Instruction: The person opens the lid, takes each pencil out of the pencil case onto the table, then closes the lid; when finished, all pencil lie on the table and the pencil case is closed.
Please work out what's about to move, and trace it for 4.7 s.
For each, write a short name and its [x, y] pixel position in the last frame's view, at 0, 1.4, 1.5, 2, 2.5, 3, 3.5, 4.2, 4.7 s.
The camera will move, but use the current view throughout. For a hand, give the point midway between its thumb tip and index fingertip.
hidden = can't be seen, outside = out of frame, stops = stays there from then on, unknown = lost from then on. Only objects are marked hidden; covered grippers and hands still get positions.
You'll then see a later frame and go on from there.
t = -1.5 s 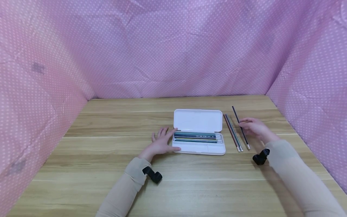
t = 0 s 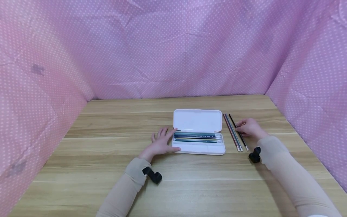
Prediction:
right hand: [236, 129] [235, 129] [235, 128] [226, 125] [209, 131] [197, 139] [193, 139] [193, 142] [193, 143]

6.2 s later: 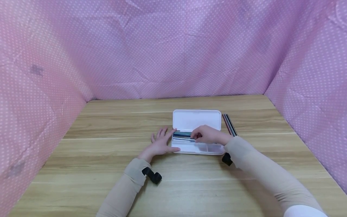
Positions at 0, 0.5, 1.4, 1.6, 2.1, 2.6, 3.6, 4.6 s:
black and yellow striped pencil: [195, 139] [198, 133] [215, 132] [220, 131] [233, 127] [240, 127] [239, 131] [239, 132]
right hand: [192, 142] [194, 133] [212, 130] [217, 129] [230, 124] [238, 123] [236, 128] [237, 129]

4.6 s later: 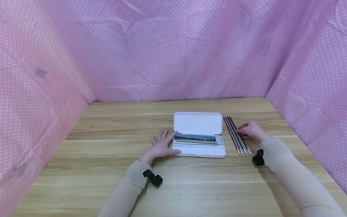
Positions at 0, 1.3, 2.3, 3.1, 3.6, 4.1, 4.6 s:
right hand: [238, 131] [207, 129] [194, 145] [196, 147] [197, 148] [197, 147] [196, 143]

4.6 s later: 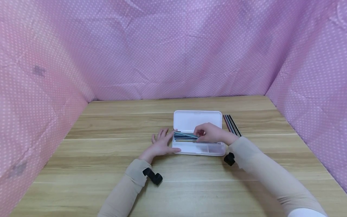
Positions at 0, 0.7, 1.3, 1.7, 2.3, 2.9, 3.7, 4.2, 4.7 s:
teal pencil: [197, 137] [200, 137] [209, 134] [219, 134] [234, 131] [243, 125] [245, 130] [244, 132] [243, 132]
right hand: [195, 141] [198, 139] [207, 135] [217, 133] [231, 130] [240, 125] [242, 129] stops

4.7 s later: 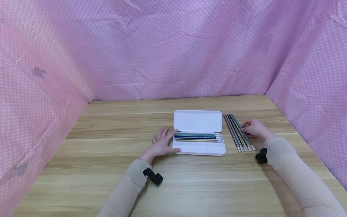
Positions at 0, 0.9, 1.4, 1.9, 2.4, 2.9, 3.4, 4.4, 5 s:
right hand: [242, 130] [241, 131] [241, 131] [237, 127] [221, 127] [210, 131] [203, 135] [200, 141] [200, 142]

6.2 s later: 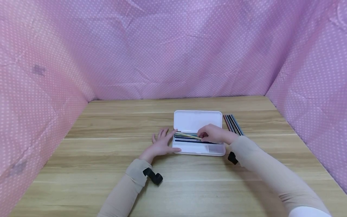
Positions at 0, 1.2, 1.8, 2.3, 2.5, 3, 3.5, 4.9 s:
light yellow wooden pencil: [198, 138] [205, 130] [216, 135] [226, 135] [232, 134] [243, 128] [247, 128] [245, 131]
right hand: [198, 141] [204, 129] [215, 132] [226, 133] [230, 132] [241, 126] [247, 126] [244, 130]

